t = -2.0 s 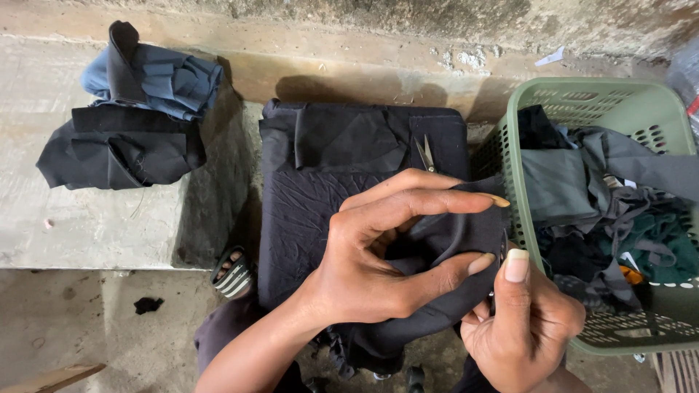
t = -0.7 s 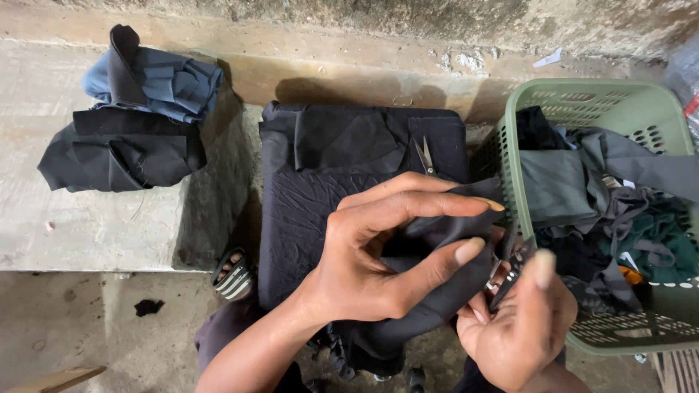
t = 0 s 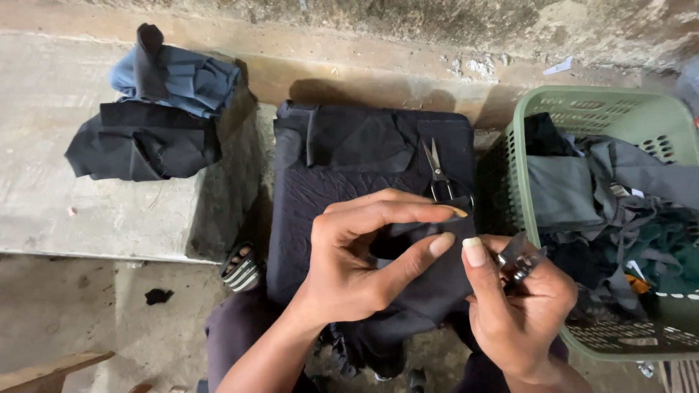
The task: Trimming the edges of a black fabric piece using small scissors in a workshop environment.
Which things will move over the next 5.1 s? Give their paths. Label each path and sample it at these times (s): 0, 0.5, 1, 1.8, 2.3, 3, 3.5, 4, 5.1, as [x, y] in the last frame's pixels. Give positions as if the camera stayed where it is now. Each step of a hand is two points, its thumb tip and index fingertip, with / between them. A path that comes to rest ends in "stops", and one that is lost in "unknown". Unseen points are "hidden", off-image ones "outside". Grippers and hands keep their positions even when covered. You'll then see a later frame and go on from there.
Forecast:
black fabric piece: [426, 284] [408, 298] [416, 307] [412, 320] [415, 316] [416, 319] stops
small metal thread snips: [519, 265] [495, 280] [500, 286] [467, 293] [468, 288] [466, 286] [466, 284] stops
left hand: [450, 242]/[450, 217] [427, 250]/[399, 229] [427, 262]/[412, 237] [440, 290]/[418, 260] [442, 289]/[423, 257] stops
right hand: [472, 246]/[465, 270] [448, 273]/[450, 268] [455, 269]/[457, 271] [487, 287]/[464, 314] [476, 288]/[488, 339] [474, 288]/[487, 340] stops

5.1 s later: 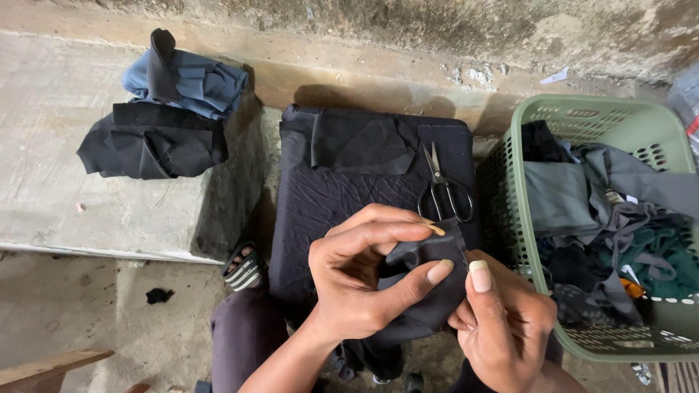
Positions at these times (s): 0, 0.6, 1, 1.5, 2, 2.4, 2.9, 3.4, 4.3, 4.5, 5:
small metal thread snips: [466, 265] [464, 265] [468, 265] [472, 262] [471, 262] [470, 260] [470, 259] [472, 265] [472, 253] stops
left hand: [446, 270]/[428, 236] [445, 270]/[429, 237] [448, 271]/[434, 237] [452, 272]/[441, 240] [452, 271]/[442, 241] [453, 270]/[441, 240] [453, 273]/[441, 240] [453, 271]/[442, 241] [455, 271]/[448, 241] stops

